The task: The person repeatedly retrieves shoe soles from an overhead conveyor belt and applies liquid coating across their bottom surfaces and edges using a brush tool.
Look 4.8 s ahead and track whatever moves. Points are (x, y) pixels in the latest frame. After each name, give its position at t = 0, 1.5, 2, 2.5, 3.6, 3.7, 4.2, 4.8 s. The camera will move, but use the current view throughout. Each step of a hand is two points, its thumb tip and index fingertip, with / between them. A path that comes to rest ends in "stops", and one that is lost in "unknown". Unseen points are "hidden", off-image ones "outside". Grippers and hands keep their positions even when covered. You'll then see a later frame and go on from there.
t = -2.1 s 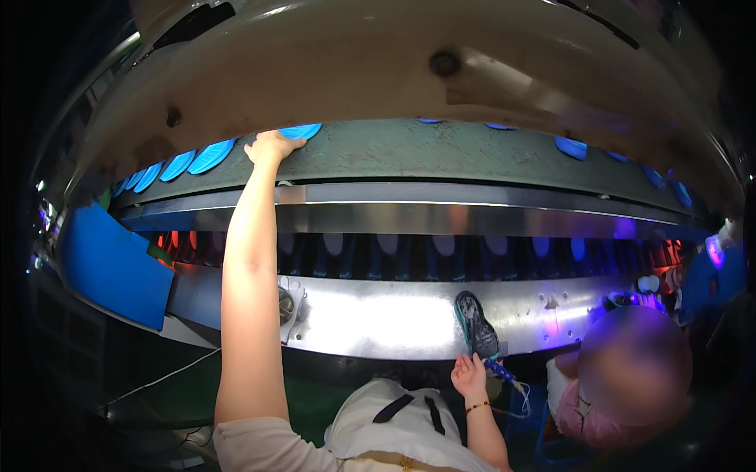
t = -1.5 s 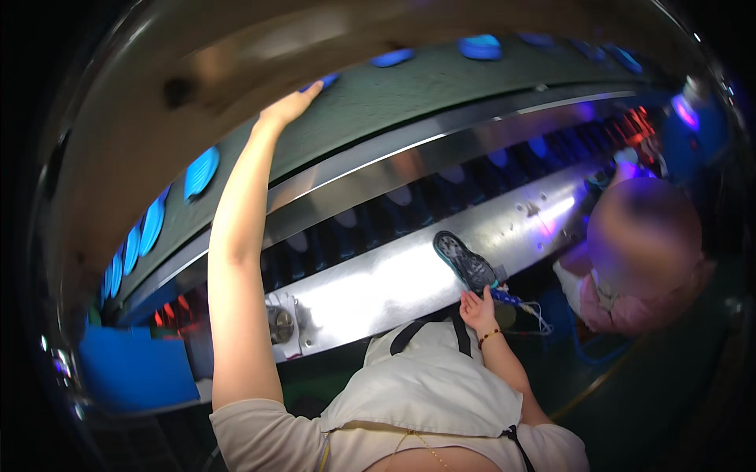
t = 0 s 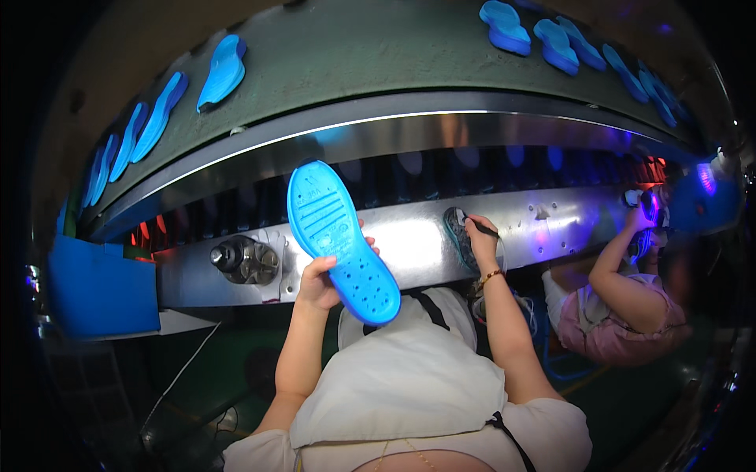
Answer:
blue shoe sole: (341, 242) (394, 232) (381, 210) (334, 188) (452, 212) (451, 238) (420, 243) (399, 244)
black-handled brush with feed tube: (483, 228) (450, 208) (472, 247) (472, 269) (477, 298) (480, 280) (495, 276) (459, 235)
left hand: (334, 259)/(358, 223) (339, 212)/(407, 197) (315, 207)/(402, 186) (264, 205)/(352, 146) (396, 205)/(425, 214) (409, 221)/(434, 229) (371, 214)/(396, 228) (336, 206)/(410, 196)
right hand: (467, 221)/(468, 218) (440, 211)/(434, 194) (449, 264)/(440, 249) (458, 279)/(453, 264) (465, 314)/(456, 304) (472, 302)/(461, 289) (485, 295)/(475, 284) (443, 246)/(438, 230)

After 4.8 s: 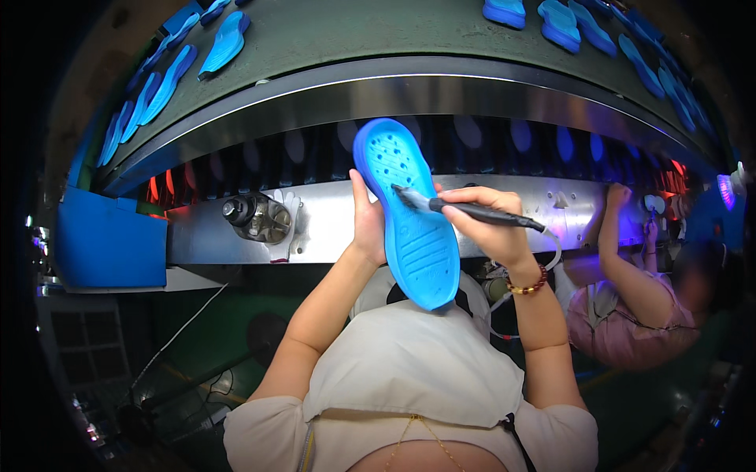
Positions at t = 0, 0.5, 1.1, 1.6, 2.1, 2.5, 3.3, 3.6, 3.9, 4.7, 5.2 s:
blue shoe sole: (408, 214) (387, 200) (363, 133) (393, 122) (428, 122) (455, 195) (440, 189) (421, 197) (393, 219) (277, 32) (277, 32)
blue shoe sole: (504, 11) (504, 11) (504, 11) (504, 11) (504, 11) (504, 11) (504, 11) (504, 11) (504, 11) outside (461, 44)
black-handled brush with feed tube: (467, 210) (452, 246) (463, 216) (447, 250) (463, 267) (491, 233) (514, 180) (460, 232) (533, 194) (520, 232) (533, 230)
left hand: (346, 170)/(423, 166) (315, 168)/(389, 140) (299, 149)/(373, 122) (339, 153)/(388, 130) (370, 127)/(413, 122) (423, 156)/(438, 177) (392, 171)/(424, 184) (377, 189)/(404, 195) (338, 220)/(368, 215) (483, 8)/outside (378, 98)/(372, 82)
right hand: (450, 219)/(446, 203) (441, 251)/(435, 235) (465, 225)/(459, 207) (437, 252)/(436, 231) (451, 269)/(446, 255) (479, 248)/(468, 238) (500, 179)/(495, 174) (460, 227)/(451, 221) (548, 198)/(539, 188) (535, 234)/(527, 224) (533, 234)/(533, 220)

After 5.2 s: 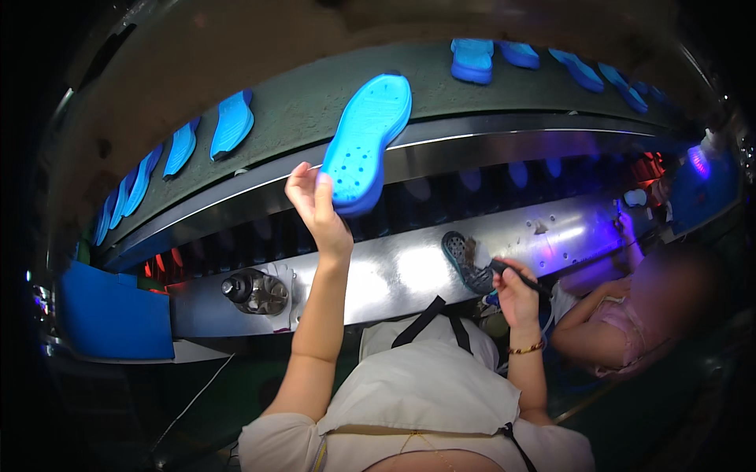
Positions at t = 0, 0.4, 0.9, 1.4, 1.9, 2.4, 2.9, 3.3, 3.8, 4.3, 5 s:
blue shoe sole: (365, 143) (400, 278) (404, 270) (406, 271) (380, 243) (341, 224) (388, 188) (444, 241) (426, 266) (381, 241) (373, 240)
black-handled brush with feed tube: (506, 269) (457, 249) (424, 265) (437, 267) (448, 261) (463, 270) (444, 274) (468, 305) (487, 295) (477, 277) (448, 293)
left hand: (329, 178)/(323, 161) (366, 260)/(417, 265) (360, 255)/(407, 245) (354, 252)/(416, 241) (320, 247)/(392, 222) (280, 237)/(349, 194) (341, 229)/(396, 204) (392, 231)/(425, 238) (388, 240)/(412, 254) (321, 216)/(382, 208) (314, 218)/(380, 191)
right hand: (506, 274)/(504, 260) (466, 251)/(457, 238) (408, 262)/(406, 252) (426, 272)/(418, 260) (435, 277)/(429, 263) (449, 296)/(442, 282) (439, 280)/(431, 267) (459, 320)/(448, 307) (481, 307)/(470, 296) (470, 286)/(465, 270) (433, 294)/(428, 280)

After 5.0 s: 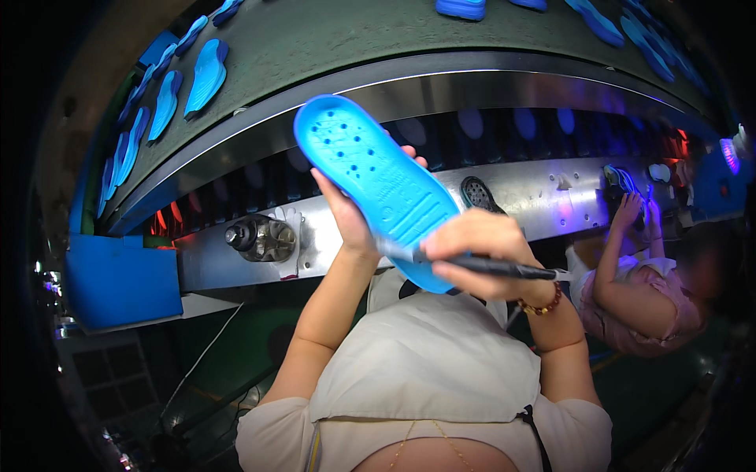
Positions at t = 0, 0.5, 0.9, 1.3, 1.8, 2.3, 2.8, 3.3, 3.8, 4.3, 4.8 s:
blue shoe sole: (382, 192) (366, 148) (380, 126) (392, 122) (455, 202) (440, 207) (441, 195) (273, 32) (270, 38) stops
blue shoe sole: (461, 8) (461, 8) (461, 8) (461, 8) (461, 8) (461, 8) (461, 8) (461, 8) outside (403, 87) (442, 204)
black-handled brush with feed tube: (464, 262) (480, 220) (472, 217) (478, 221) (491, 264) (515, 228) (519, 164) (518, 207) (529, 219) (549, 188) (480, 152)
left hand: (313, 168)/(389, 135) (287, 138)/(371, 103) (335, 148)/(377, 126) (331, 129)/(380, 108) (424, 167)/(449, 177) (425, 185)/(438, 187) (399, 185)/(433, 182) (237, 78)/(271, 43) (439, 25)/(424, 16) (367, 162)/(384, 131) (375, 180)/(455, 175)
right hand: (447, 261)/(442, 246) (482, 231)/(473, 212) (460, 238)/(456, 215) (463, 238)/(455, 222) (479, 270)/(465, 263) (507, 240)/(496, 226) (514, 170)/(510, 159) (531, 211)/(521, 199) (532, 225)/(533, 206) (554, 192)/(550, 175) (477, 152)/(468, 142)

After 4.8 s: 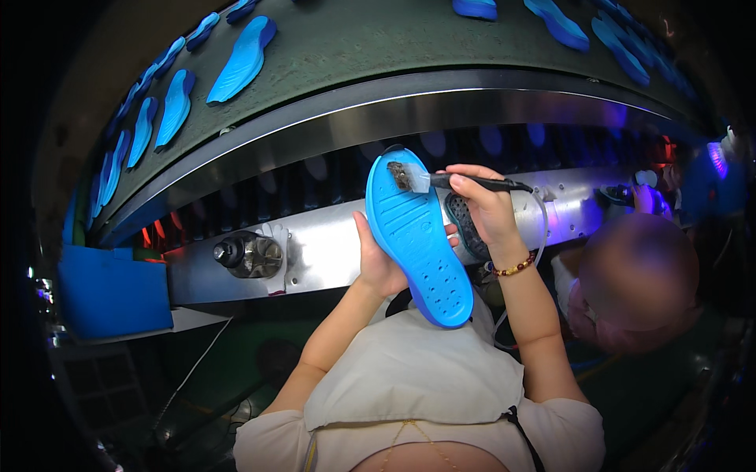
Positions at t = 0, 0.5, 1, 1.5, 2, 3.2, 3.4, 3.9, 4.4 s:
blue shoe sole: (417, 237) (384, 224) (402, 216) (358, 191) (364, 179) (449, 234) (434, 228) (385, 210) (393, 210)
black-handled brush with feed tube: (457, 181) (458, 261) (456, 219) (484, 247) (478, 262) (504, 255) (507, 263) (488, 240) (479, 261)
left hand: (351, 213)/(432, 203) (325, 204)/(393, 190) (333, 193)/(399, 177) (280, 192)/(364, 149) (277, 176)/(366, 134) (405, 207)/(423, 216) (390, 204)/(406, 214) (335, 181)/(401, 169) (325, 180)/(397, 158)
right hand: (454, 182)/(445, 170) (443, 270)/(435, 258) (442, 232)/(434, 218) (465, 272)/(457, 257) (475, 266)/(467, 250) (496, 273)/(486, 260) (498, 281)/(487, 270) (480, 248)/(472, 232) (467, 275)/(461, 265)

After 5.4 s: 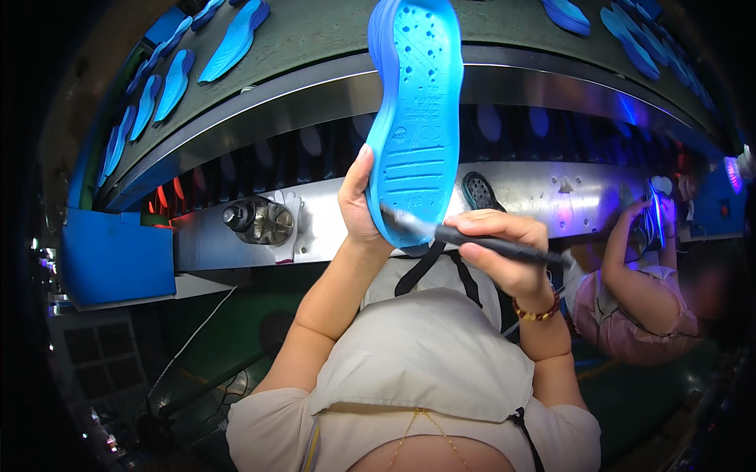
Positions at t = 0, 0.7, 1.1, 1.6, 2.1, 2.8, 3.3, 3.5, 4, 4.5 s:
blue shoe sole: (416, 124) (419, 111) (470, 141) (467, 205) (464, 182) (302, 22) stops
black-handled brush with feed tube: (472, 240) (484, 220) (496, 230) (536, 247) (523, 192) (543, 210) (544, 200) (540, 198) (535, 193) (533, 188)
left hand: (366, 146)/(416, 130) (360, 121)/(405, 109) (402, 120)/(447, 129) (463, 163)/(468, 190) (427, 158)/(457, 173) (325, 64)/(354, 33) (619, 365)/(624, 385) (621, 364)/(626, 381) (616, 354)/(621, 362) (613, 329)/(618, 333)
right hand: (465, 243)/(459, 222) (473, 225)/(465, 210) (482, 256)/(476, 236) (524, 260)/(510, 251) (517, 196)/(505, 187) (562, 213)/(548, 201) (561, 204)/(547, 193) (558, 200)/(543, 190) (551, 197)/(537, 188) (548, 189)/(535, 183)

